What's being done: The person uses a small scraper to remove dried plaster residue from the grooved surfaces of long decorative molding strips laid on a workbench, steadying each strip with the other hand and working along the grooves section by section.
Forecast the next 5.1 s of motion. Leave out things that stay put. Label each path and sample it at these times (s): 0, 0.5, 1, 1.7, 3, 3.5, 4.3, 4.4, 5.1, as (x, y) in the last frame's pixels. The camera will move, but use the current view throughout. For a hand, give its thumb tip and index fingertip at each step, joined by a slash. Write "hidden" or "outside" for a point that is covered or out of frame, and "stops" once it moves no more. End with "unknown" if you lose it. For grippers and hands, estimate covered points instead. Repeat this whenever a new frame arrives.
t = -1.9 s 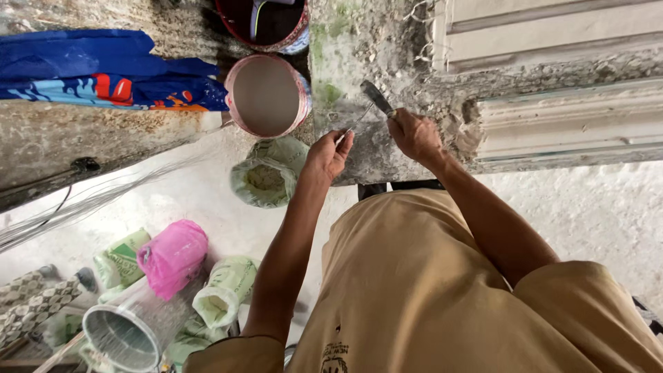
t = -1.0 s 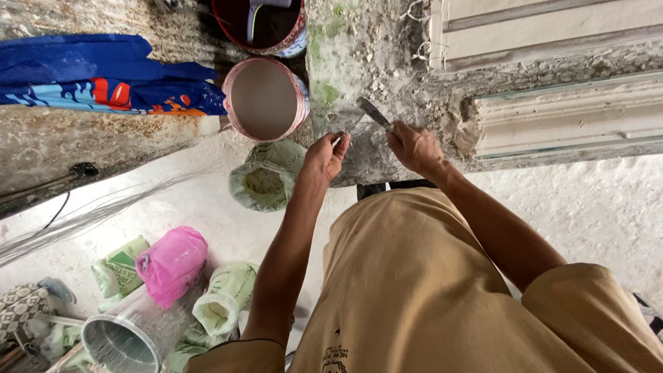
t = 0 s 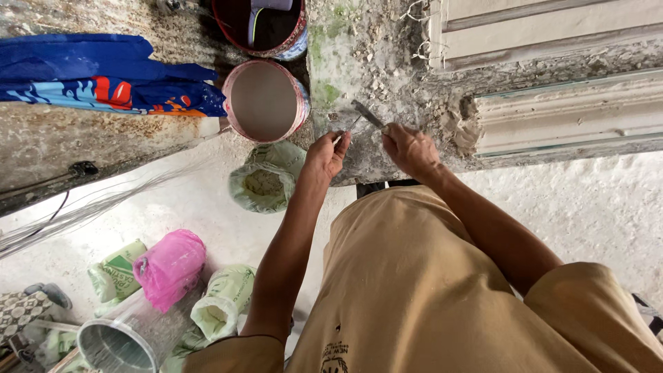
small scraper with handle: (372, 117) (361, 95) (378, 89) (354, 127) (316, 147) (291, 130) (286, 140) (277, 94) (293, 93)
flat gray metal profile plate: (349, 128) (337, 111) (345, 113) (336, 117) (236, 145) (234, 146) (212, 150) (211, 150) (246, 136)
left hand: (337, 126)/(344, 127) (324, 113)/(330, 114) (334, 115)/(340, 116) (327, 131)/(320, 128) (244, 168)/(237, 162) (241, 169)/(235, 164) (224, 173)/(219, 170) (223, 172)/(218, 169) (255, 157)/(251, 154)
right hand: (384, 134)/(388, 139) (377, 108)/(383, 116) (389, 107)/(394, 113) (378, 128)/(362, 123) (328, 151)/(324, 140) (307, 138)/(304, 123) (303, 133)/(304, 129) (292, 98)/(284, 92) (316, 94)/(301, 90)

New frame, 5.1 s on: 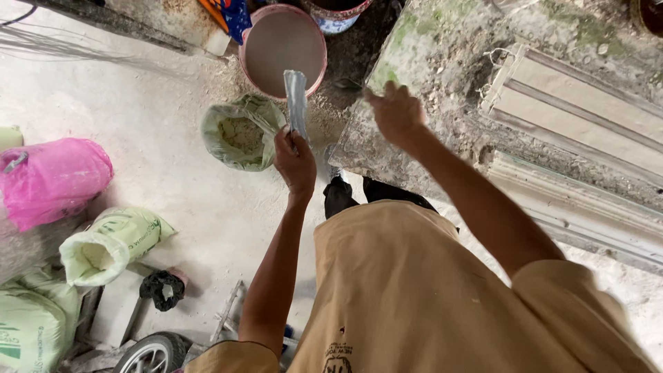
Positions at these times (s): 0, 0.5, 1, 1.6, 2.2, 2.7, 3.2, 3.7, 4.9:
small scraper with handle: (359, 89) (345, 140) (396, 110) (389, 143) (369, 192) (349, 200) (352, 194) (349, 201) (332, 215)
flat gray metal profile plate: (296, 105) (299, 108) (343, 122) (370, 152) (343, 185) (337, 198) (332, 207) (326, 208) (315, 209)
left hand: (294, 133)/(289, 126) (299, 136)/(293, 129) (327, 142)/(327, 133) (371, 150)/(360, 136) (342, 185)/(343, 187) (333, 200)/(333, 200) (327, 211)/(327, 211) (323, 212)/(327, 207) (312, 211)/(317, 212)
right hand: (383, 104)/(369, 91) (379, 142)/(363, 140) (394, 136)/(405, 135) (382, 164)/(391, 158) (381, 201)/(370, 190) (363, 215)/(359, 212) (354, 212)/(357, 213) (354, 213)/(354, 217) (344, 226)/(343, 235)

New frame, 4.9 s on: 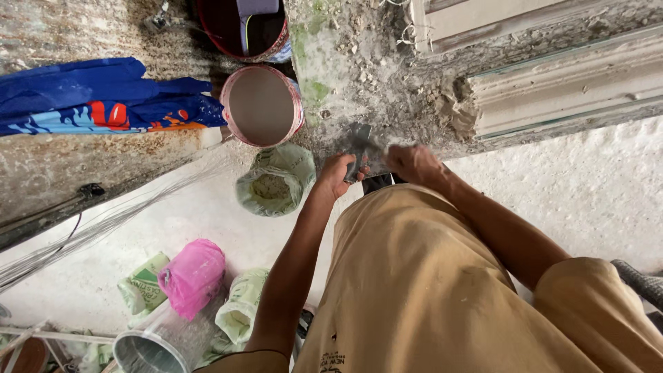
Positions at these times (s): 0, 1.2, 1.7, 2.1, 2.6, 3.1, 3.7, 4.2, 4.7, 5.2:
small scraper with handle: (374, 148) (352, 146) (366, 145) (357, 161) (370, 155) (376, 147) (374, 149) (369, 144) (374, 146) (361, 154)
flat gray metal profile plate: (356, 153) (337, 163) (350, 165) (349, 166) (354, 170) (355, 164) (353, 167) (353, 167) (353, 168) (346, 172)
left hand: (354, 157)/(361, 156) (329, 162)/(334, 160) (347, 175)/(348, 167) (349, 173)/(353, 171) (351, 175)/(352, 173) (354, 173)/(357, 172) (351, 177)/(354, 177) (351, 180)/(352, 174) (344, 176)/(346, 170) (342, 168)/(346, 169)
right hand: (392, 152)/(398, 161) (363, 165)/(363, 154) (380, 166)/(376, 151) (380, 167)/(364, 151) (389, 167)/(375, 153) (392, 173)/(389, 157) (398, 162)/(389, 150) (390, 161)/(391, 160) (380, 167)/(380, 159) (378, 162)/(378, 162)

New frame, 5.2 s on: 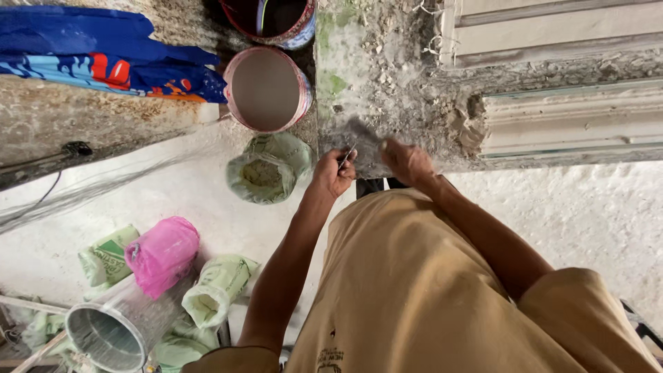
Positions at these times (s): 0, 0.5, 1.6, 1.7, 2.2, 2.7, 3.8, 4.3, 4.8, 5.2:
small scraper with handle: (369, 135) (377, 122) (362, 126) (363, 134) (360, 141) (355, 143) (337, 133) (335, 121) (312, 49) (378, 103)
flat gray metal profile plate: (349, 153) (350, 149) (337, 144) (342, 142) (340, 150) (347, 148) (273, 175) (277, 170) (272, 165) (306, 140)
left hand: (345, 148)/(349, 150) (341, 150)/(346, 149) (319, 141)/(336, 154) (329, 146)/(338, 156) (332, 149)/(338, 154) (327, 145)/(345, 161) (253, 182)/(275, 182) (259, 182)/(279, 180) (261, 180)/(277, 179) (317, 165)/(306, 150)
right hand: (386, 145)/(385, 146) (390, 140)/(392, 146) (374, 146)/(380, 151) (375, 149)/(381, 154) (373, 159)/(379, 163) (367, 160)/(371, 157) (354, 137)/(357, 131) (368, 125)/(338, 114) (330, 73)/(340, 74) (391, 116)/(401, 125)

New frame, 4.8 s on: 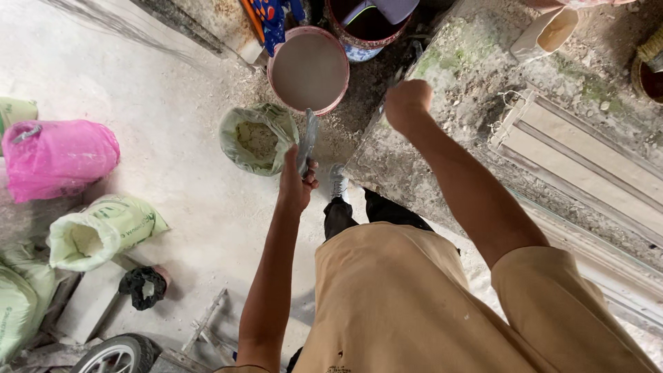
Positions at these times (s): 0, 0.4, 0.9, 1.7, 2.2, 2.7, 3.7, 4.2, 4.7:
small scraper with handle: (399, 79) (416, 149) (486, 141) (420, 152) (536, 151) (592, 109) (450, 184) (474, 189) (600, 246)
flat gray metal profile plate: (307, 142) (356, 140) (435, 164) (408, 139) (533, 140) hidden hidden (616, 55) (616, 55)
left hand: (293, 149)/(305, 156) (357, 165)/(350, 148) (415, 172)/(399, 174) (395, 127)/(395, 138) (402, 178)/(392, 180) (322, 181)/(306, 161) (385, 158)/(378, 153) (391, 164)/(385, 159) (386, 188)/(375, 177)
right hand: (399, 105)/(405, 111) (421, 165)/(422, 176) (450, 157)/(453, 160) (400, 175)/(396, 180) (505, 162)/(502, 166) (598, 93)/(588, 98) (444, 192)/(449, 182) (474, 184)/(485, 190) (599, 239)/(602, 242)

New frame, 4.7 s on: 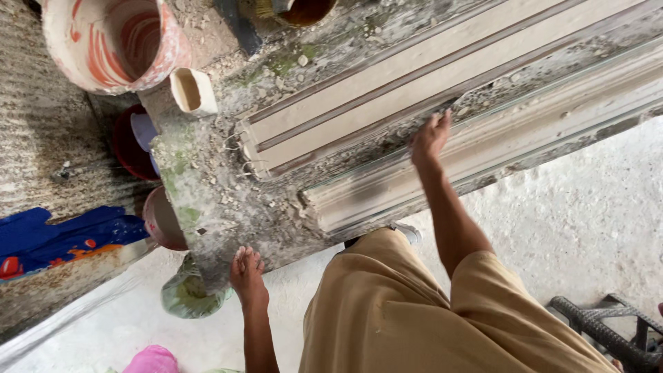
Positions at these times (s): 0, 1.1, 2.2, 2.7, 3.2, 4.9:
small scraper with handle: (448, 107) outside outside outside outside outside
left hand: (248, 252)/(244, 247) (510, 127)/(489, 124) outside outside outside outside
right hand: (436, 107)/(451, 100) outside outside outside outside outside

